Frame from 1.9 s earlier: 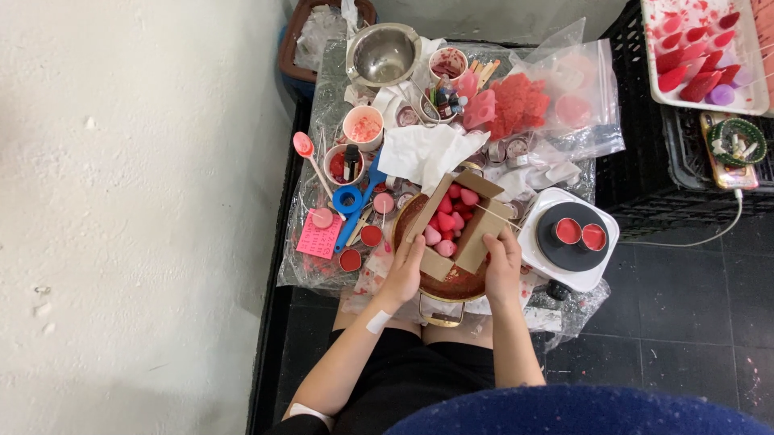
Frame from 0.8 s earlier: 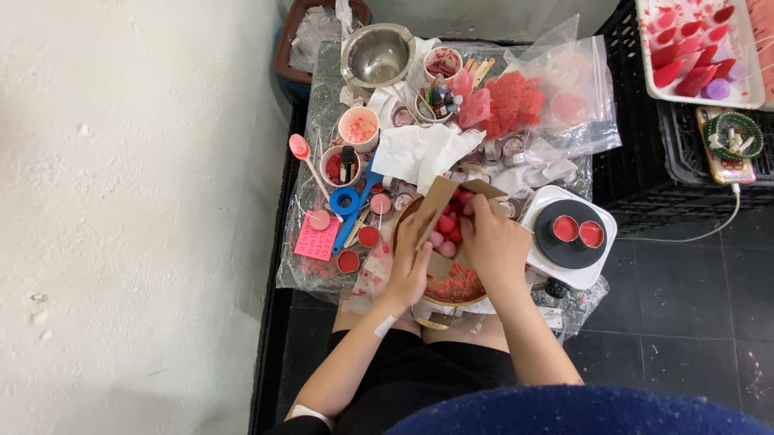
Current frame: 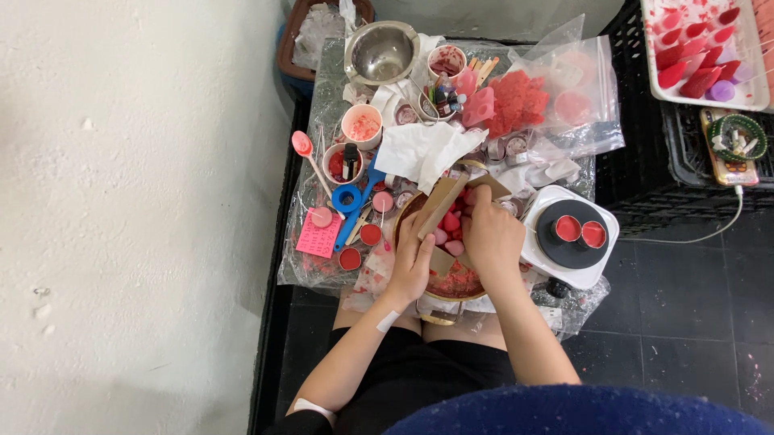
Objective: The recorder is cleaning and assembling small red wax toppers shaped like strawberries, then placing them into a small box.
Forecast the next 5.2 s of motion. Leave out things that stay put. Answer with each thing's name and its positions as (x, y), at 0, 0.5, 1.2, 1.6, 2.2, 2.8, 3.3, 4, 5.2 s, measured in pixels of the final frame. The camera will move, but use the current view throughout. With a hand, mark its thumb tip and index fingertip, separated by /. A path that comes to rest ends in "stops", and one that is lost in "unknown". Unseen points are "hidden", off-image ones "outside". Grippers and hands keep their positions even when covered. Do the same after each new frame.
red wax strawberry: hidden hidden hidden hidden hidden hidden (467, 209) (472, 205) (485, 191)
left hand: (433, 236)/(435, 210) (429, 234)/(434, 212) (427, 232)/(433, 211) (422, 232)/(432, 214) (420, 232)/(431, 214) (416, 231)/(430, 215) stops
right hand: (467, 217)/(478, 201) (467, 215)/(481, 197) (465, 217)/(479, 194) (462, 215)/(475, 185) (459, 210)/(473, 181) (469, 199)/(488, 183) (473, 202)/(467, 184) (454, 199)/(462, 195) (481, 196)/(484, 178)

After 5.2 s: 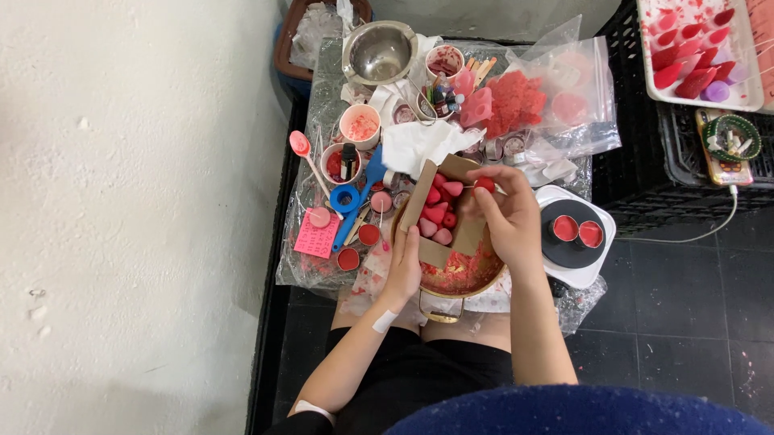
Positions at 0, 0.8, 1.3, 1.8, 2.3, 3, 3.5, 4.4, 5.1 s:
red wax strawberry: (485, 185) hidden hidden hidden hidden hidden hidden (480, 207) hidden
left hand: (412, 224)/(425, 201) (411, 230)/(411, 210) (406, 229)/(411, 214) (419, 229)/(424, 210) stops
right hand: (481, 190)/(484, 172) (438, 213)/(438, 198) (450, 201)/(446, 192) (440, 214)/(439, 209) (442, 207)/(440, 199) (440, 209)/(444, 206) (445, 213)/(447, 194) (489, 179)/(465, 170) (438, 219)/(453, 213)

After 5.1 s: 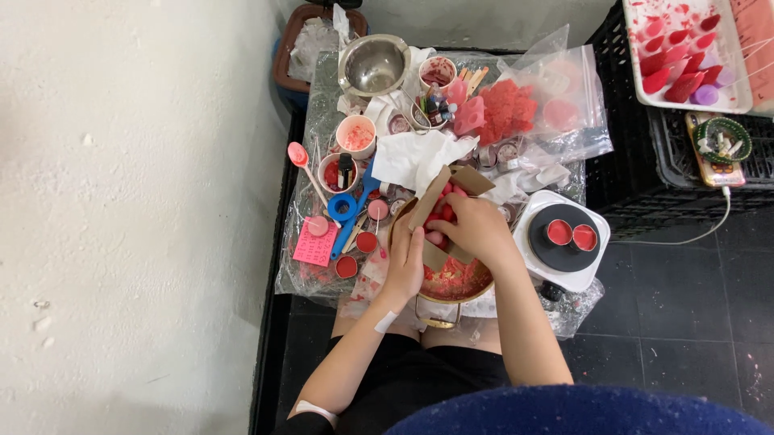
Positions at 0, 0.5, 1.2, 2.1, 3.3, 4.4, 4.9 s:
small cardboard box of wax strawberries: (444, 216) (444, 199) (422, 152) (404, 151) stops
round pink and red candle with wick: (377, 210) (377, 210) (377, 210) (377, 210) (417, 216) (394, 222) (397, 217)
red wax strawberry: hidden hidden (489, 170) (481, 185) hidden hidden hidden
bright pink wax strawberry: hidden hidden (460, 157) (457, 174) (436, 212) (401, 144) (401, 144)
left hand: (416, 229)/(421, 211) (415, 212)/(424, 207) (393, 181)/(391, 169) (390, 261)/(396, 255) (405, 218)/(409, 202) (393, 230)/(386, 208) (399, 227)/(389, 206)
right hand: (435, 222)/(450, 215) (443, 199)/(453, 185) (468, 167)/(476, 163) (468, 182)/(461, 170) (448, 213)/(438, 208) (422, 149)/(435, 126) (458, 185)/(451, 176)

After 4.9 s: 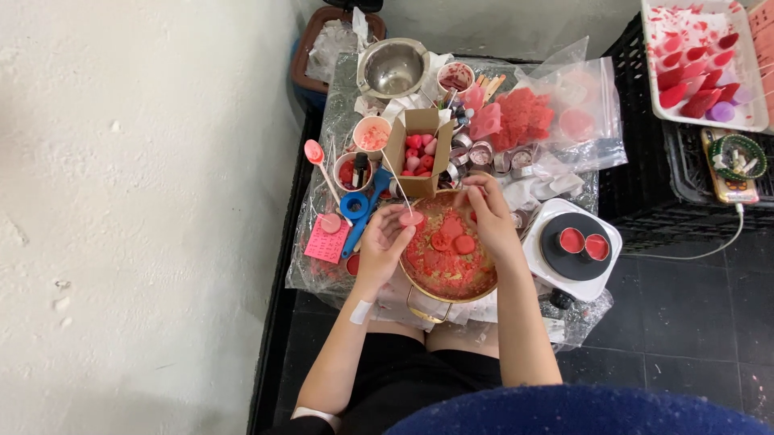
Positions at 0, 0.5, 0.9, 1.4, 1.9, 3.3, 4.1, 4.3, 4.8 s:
round pink and red candle with wick: (411, 219) (405, 222) (405, 218) (421, 217) (420, 216) (429, 225) (426, 227) (426, 228) (410, 241)
red wax strawberry: hidden hidden hidden hidden hidden (450, 215) (456, 207) (456, 210) (466, 209)
red wax strawberry: hidden hidden hidden (449, 228) (450, 229) (465, 237) (465, 237) (464, 236) (474, 237)
pale pink wax strawberry: hidden hidden (426, 150) (438, 204) (438, 204) hidden hidden hidden hidden
left hand: (411, 229)/(402, 208) (405, 232)/(396, 211) (407, 228)/(398, 208) (417, 226)/(414, 205) (415, 225)/(412, 204) (428, 236)/(417, 210) (423, 234)/(422, 213) (423, 234)/(423, 214) (403, 234)/(420, 227)
right hand: (471, 190)/(465, 181) (414, 164)/(410, 160) (426, 150)/(423, 145) (452, 201)/(434, 205) (449, 200)/(434, 203) (461, 210)/(452, 219) (471, 206)/(453, 210) (469, 206)/(453, 207) (481, 204)/(464, 206)

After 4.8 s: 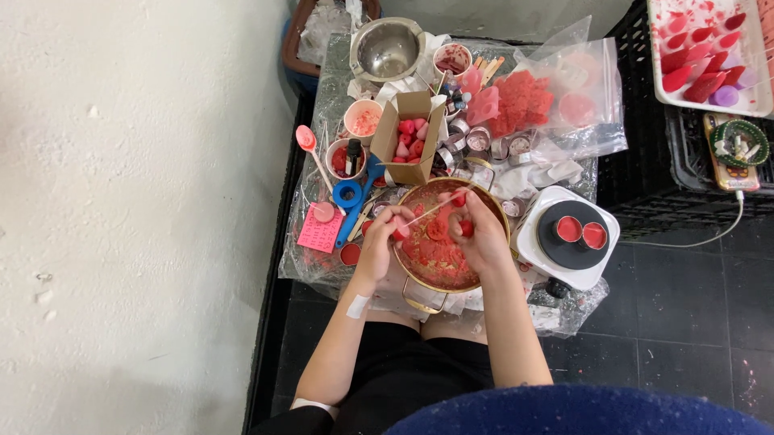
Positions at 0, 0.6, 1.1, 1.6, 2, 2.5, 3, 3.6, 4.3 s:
round pink and red candle with wick: (400, 231) (361, 221) (372, 227) stops
left hand: (394, 223)/(411, 217) (374, 215)/(372, 209) (377, 211)/(373, 205) (325, 218)/(290, 209) (319, 210)/(321, 203) (387, 232)/(398, 228) (405, 235)/(406, 230) (414, 237)/(414, 231) (417, 237)/(427, 218)
right hand: (473, 193)/(456, 195) (467, 198)/(456, 198) (461, 200)/(449, 209) (469, 193)/(453, 205) (467, 196)/(454, 207) (466, 199)/(451, 207) (479, 199)/(468, 201) (470, 203)/(463, 205) (470, 206)/(462, 204)

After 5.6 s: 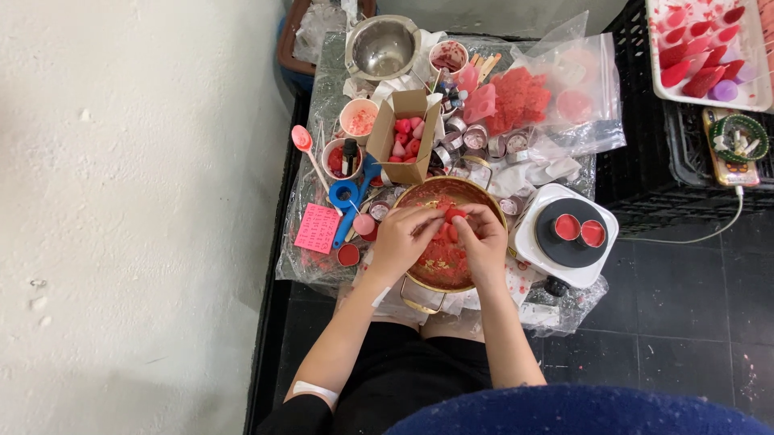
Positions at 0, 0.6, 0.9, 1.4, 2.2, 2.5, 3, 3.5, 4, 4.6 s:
round pink and red candle with wick: hidden hidden hidden (414, 232) (407, 228) (408, 228) (408, 228) (424, 227) (424, 217) (438, 220)
red wax strawberry: (455, 215) (453, 216) (448, 220) (444, 217) (428, 220) (429, 219) (424, 216) (442, 208) (455, 204) (451, 214)
left hand: (441, 223)/(440, 213) (438, 225)/(436, 217) (436, 225)/(433, 217) (436, 233)/(435, 204) (429, 232)/(425, 213) (429, 230)/(429, 212) (424, 227)/(426, 209) (432, 248)/(433, 207) (431, 234)/(417, 202) (442, 236)/(433, 204)
right hand: (457, 218)/(460, 211) (454, 221)/(458, 213) (450, 224)/(454, 216) (448, 222)/(453, 213) (451, 208)/(452, 204) (454, 202)/(454, 201) (462, 201)/(458, 196) (450, 210)/(444, 199) (468, 205)/(456, 199) (463, 211)/(451, 206)

